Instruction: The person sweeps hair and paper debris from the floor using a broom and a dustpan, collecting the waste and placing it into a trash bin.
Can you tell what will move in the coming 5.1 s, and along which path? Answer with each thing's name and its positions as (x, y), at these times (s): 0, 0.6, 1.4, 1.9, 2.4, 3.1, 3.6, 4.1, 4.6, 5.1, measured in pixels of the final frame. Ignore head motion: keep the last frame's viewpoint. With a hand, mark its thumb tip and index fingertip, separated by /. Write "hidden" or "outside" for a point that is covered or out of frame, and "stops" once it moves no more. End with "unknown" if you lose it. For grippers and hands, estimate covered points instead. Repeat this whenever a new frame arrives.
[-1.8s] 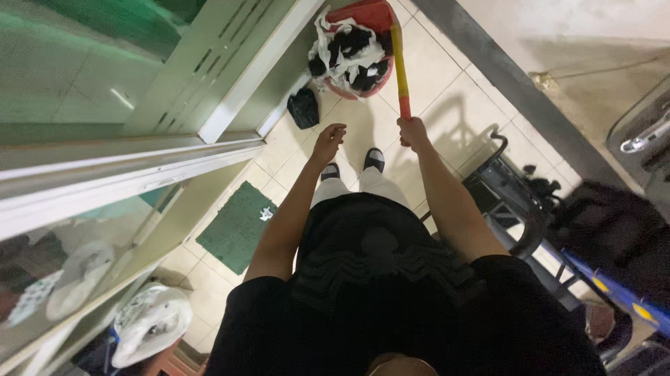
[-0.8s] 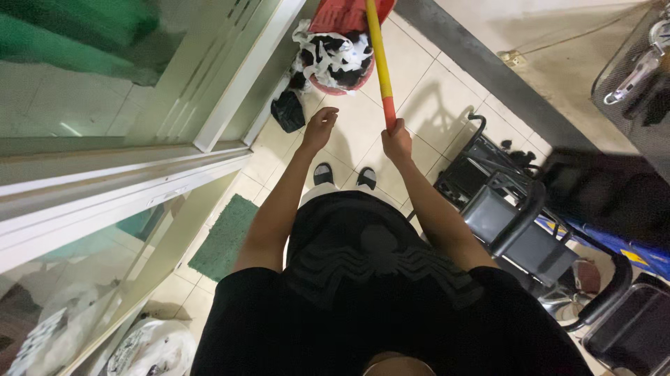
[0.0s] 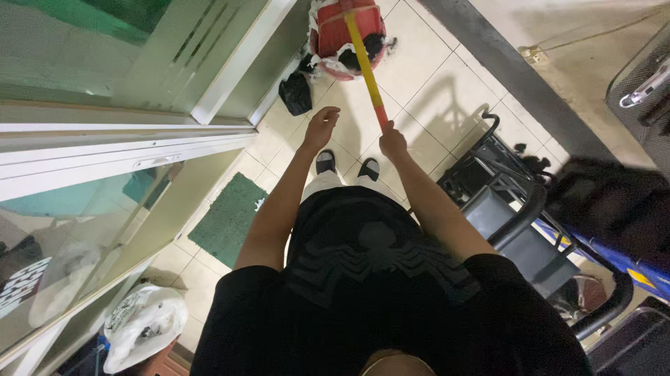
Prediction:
red dustpan with yellow handle: (349, 28) (353, 32) (344, 46) (351, 54) (362, 39) (325, 88) (284, 210) (244, 284) (250, 337) outside
left hand: (336, 114)/(339, 111) (340, 115)/(342, 111) (376, 141)/(357, 121) (378, 141)/(362, 120) (360, 140)/(350, 125) (322, 177)/(317, 165) (284, 240)/(279, 230) (262, 278)/(242, 277) (268, 350)/(260, 353) outside
right hand: (383, 134)/(392, 123) (385, 132)/(393, 124) (363, 132)/(361, 133) (356, 139)/(367, 131) (365, 129)/(366, 130) (339, 154)/(339, 128) (280, 211)/(283, 215) (239, 283)/(248, 284) (240, 350)/(226, 353) outside

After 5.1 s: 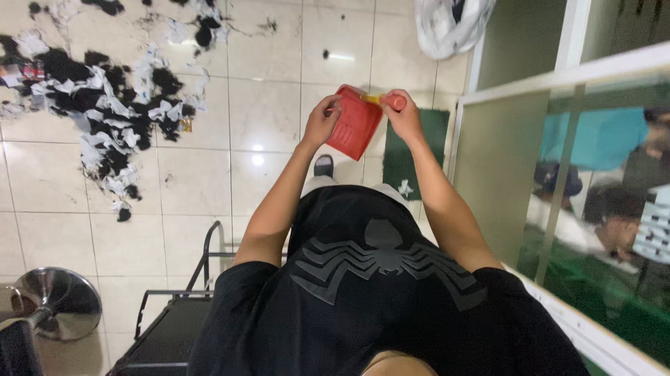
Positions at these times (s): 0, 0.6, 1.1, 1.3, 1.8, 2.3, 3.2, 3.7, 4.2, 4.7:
red dustpan with yellow handle: (356, 120) (320, 58) (296, 4) outside outside stops
left hand: (339, 110)/(341, 98) (303, 52)/(303, 41) outside outside outside outside outside outside outside outside
right hand: (381, 102)/(388, 96) (339, 4)/outside outside outside outside outside outside outside outside outside

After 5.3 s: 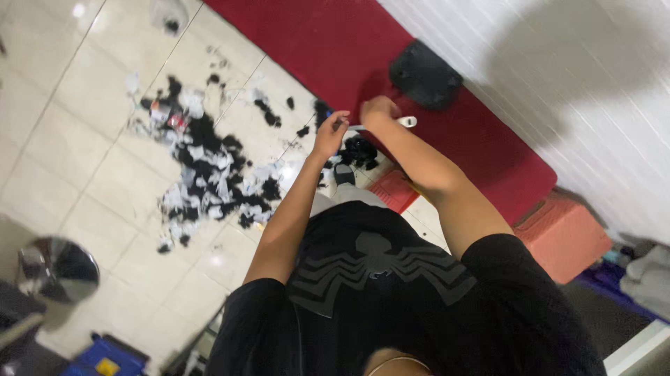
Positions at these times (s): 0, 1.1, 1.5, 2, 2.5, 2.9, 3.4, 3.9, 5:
blue broom with gray handle: (358, 126) (187, 81) (126, 131) (140, 167) (179, 190) (214, 207) (253, 223) (287, 217) (343, 191)
black hair and white paper debris: (204, 167) (204, 167) (204, 167) (217, 182) (224, 186) (238, 184) (254, 191) (260, 193) (286, 207)
left hand: (346, 123)/(347, 114) (151, 173)/(150, 168) (150, 203)/(149, 201) (187, 206)/(187, 209) (233, 206)/(233, 210) (280, 194)/(280, 199) (294, 196)/(296, 200) (308, 186)/(312, 190) (347, 202)/(349, 205)
right hand: (373, 120)/(376, 122) (170, 77)/(178, 68) (96, 107)/(90, 99) (98, 146)/(98, 145) (147, 177)/(140, 174) (185, 195)/(179, 187) (223, 214)/(215, 210) (259, 217)/(250, 219) (306, 205)/(298, 208)

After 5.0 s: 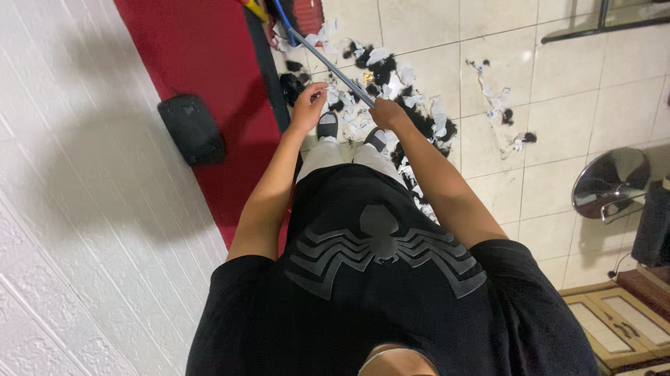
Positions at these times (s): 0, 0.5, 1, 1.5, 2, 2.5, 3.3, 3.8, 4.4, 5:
blue broom with gray handle: (335, 71) (390, 56) (452, 45) (387, 49) (337, 61) (411, 70) (535, 193) (524, 189) (469, 102) (344, 62)
black hair and white paper debris: (398, 96) (428, 125) (425, 112) (394, 92) (399, 81) (459, 118) (525, 201) (508, 181) (458, 132) (400, 89)
left hand: (326, 93)/(327, 86) (371, 92)/(375, 82) (369, 92)/(372, 83) (340, 91)/(341, 83) (331, 84)/(333, 77) (397, 94)/(401, 87) (521, 176)/(524, 174) (496, 146)/(500, 144) (430, 102)/(435, 97) (332, 85)/(335, 78)
right hand: (369, 109)/(379, 110) (417, 107)/(423, 104) (459, 79)/(462, 77) (403, 90)/(411, 89) (374, 103)/(380, 102) (427, 130)/(426, 130) (509, 216)/(509, 215) (501, 212)/(501, 212) (464, 144)/(463, 148) (368, 105)/(375, 109)

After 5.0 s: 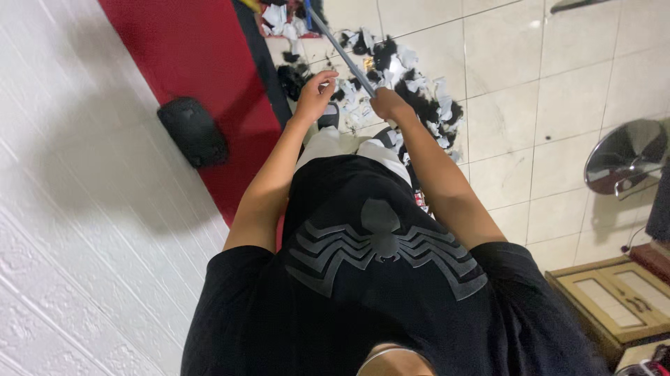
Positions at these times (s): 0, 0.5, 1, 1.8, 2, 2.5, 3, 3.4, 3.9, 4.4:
blue broom with gray handle: (344, 56) (336, 55) (422, 77) (467, 242) (450, 244) (443, 187) (451, 124) (439, 90) (361, 63) (310, 70)
black hair and white paper debris: (403, 84) (405, 87) (425, 116) (414, 136) (409, 136) (401, 124) (392, 108) (389, 99) (393, 77) (391, 75)
left hand: (334, 83)/(337, 75) (337, 82)/(341, 73) (393, 95)/(400, 90) (438, 189)/(442, 189) (435, 192)/(439, 192) (408, 146)/(413, 144) (362, 99)/(368, 92) (326, 82)/(330, 74) (298, 81)/(301, 72) (294, 84)/(296, 74)
right hand: (371, 99)/(379, 102) (371, 99)/(378, 103) (420, 140)/(420, 144) (433, 252)/(432, 256) (416, 253)/(412, 255) (412, 210)/(412, 211) (444, 159)/(447, 159) (439, 112)/(442, 116) (379, 96)/(384, 97) (330, 98)/(339, 98)

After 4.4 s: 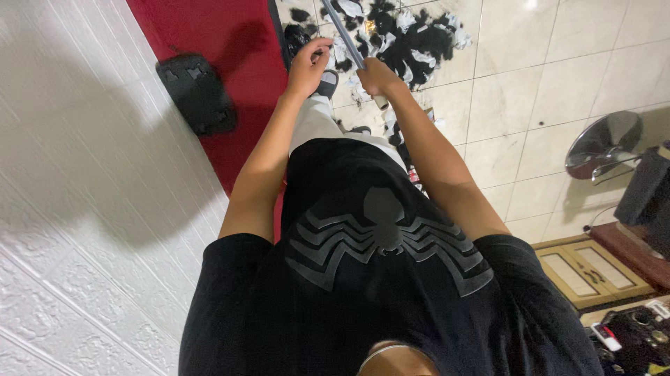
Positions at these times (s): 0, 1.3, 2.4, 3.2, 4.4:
blue broom with gray handle: (347, 38) (392, 230) (307, 240) (312, 231) (312, 231)
black hair and white paper debris: (403, 47) (390, 42) stops
left hand: (328, 52)/(330, 41) (366, 152)/(364, 148) (324, 190)/(306, 188) (374, 121)/(370, 119) outside
right hand: (359, 71)/(366, 71) (366, 171)/(371, 175) (311, 198)/(308, 191) (390, 89)/(385, 95) outside

